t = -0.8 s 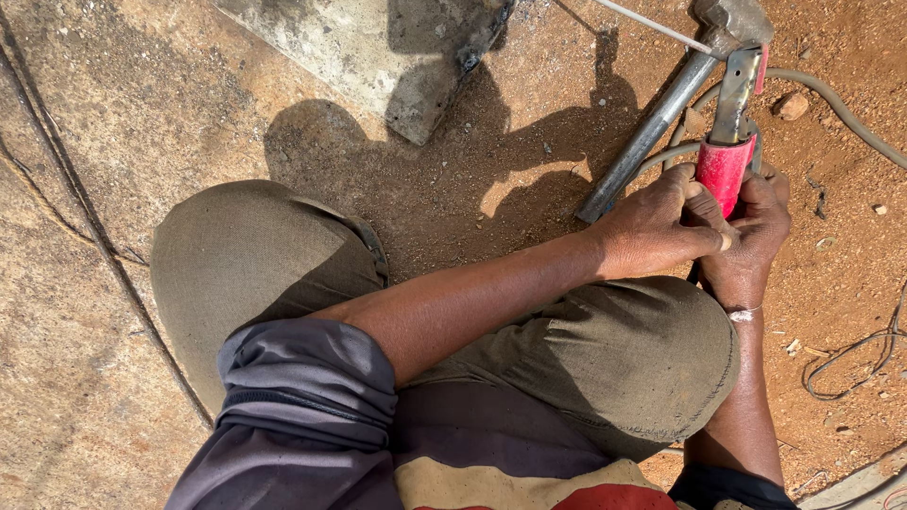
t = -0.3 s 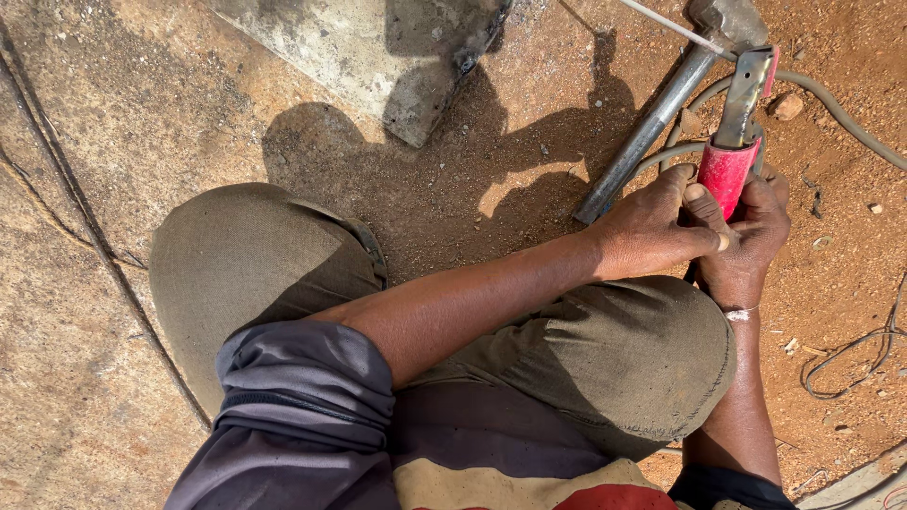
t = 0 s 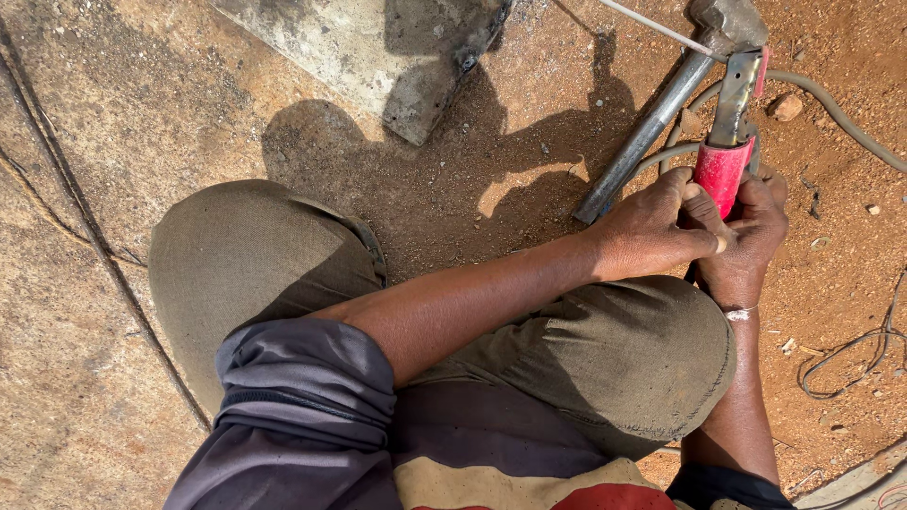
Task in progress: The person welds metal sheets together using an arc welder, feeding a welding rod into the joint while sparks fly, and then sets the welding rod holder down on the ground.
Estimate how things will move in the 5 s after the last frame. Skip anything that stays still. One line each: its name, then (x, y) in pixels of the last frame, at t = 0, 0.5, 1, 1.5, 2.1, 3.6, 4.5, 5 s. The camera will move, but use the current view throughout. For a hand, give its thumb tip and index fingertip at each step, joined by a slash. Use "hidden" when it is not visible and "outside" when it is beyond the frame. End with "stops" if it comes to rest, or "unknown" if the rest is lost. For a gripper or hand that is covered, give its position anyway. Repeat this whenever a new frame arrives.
red electrode holder with welding rod: (724, 150) (721, 147) (731, 150) (717, 147) (712, 149) (690, 164) (690, 170) (695, 155)
left hand: (718, 249)/(694, 181) (715, 246)/(689, 179) (719, 246)/(694, 180) (712, 246)/(690, 192) (712, 241)/(693, 208) (697, 244)/(674, 196) (680, 249)/(678, 193) (693, 243)/(691, 191)
right hand: (688, 185)/(709, 176) (686, 183)/(705, 170) (689, 184)/(709, 176) (683, 182)/(702, 173) (678, 186)/(710, 170) (664, 202)/(693, 179) (656, 208)/(684, 188) (663, 192)/(695, 174)

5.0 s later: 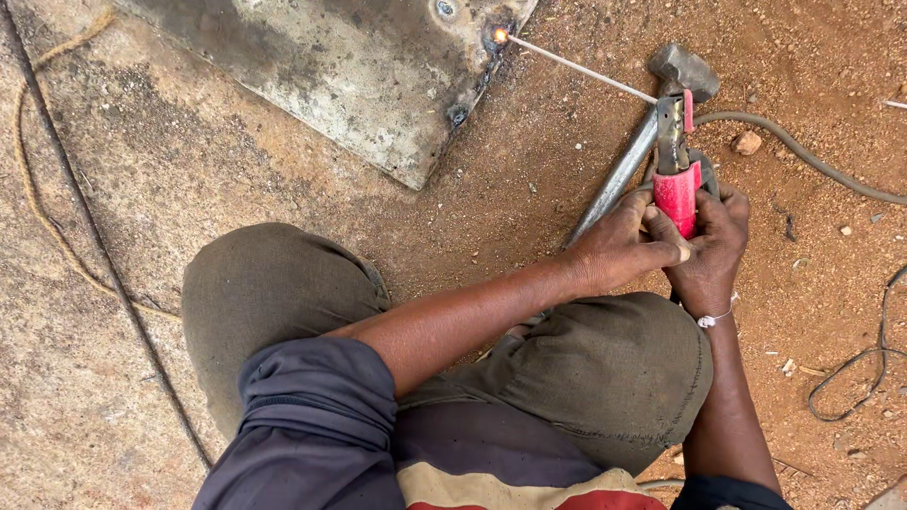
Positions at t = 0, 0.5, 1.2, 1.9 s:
left hand: (681, 257)/(676, 210) (684, 254)/(675, 208) (685, 247)/(658, 188) (686, 243)/(666, 194)

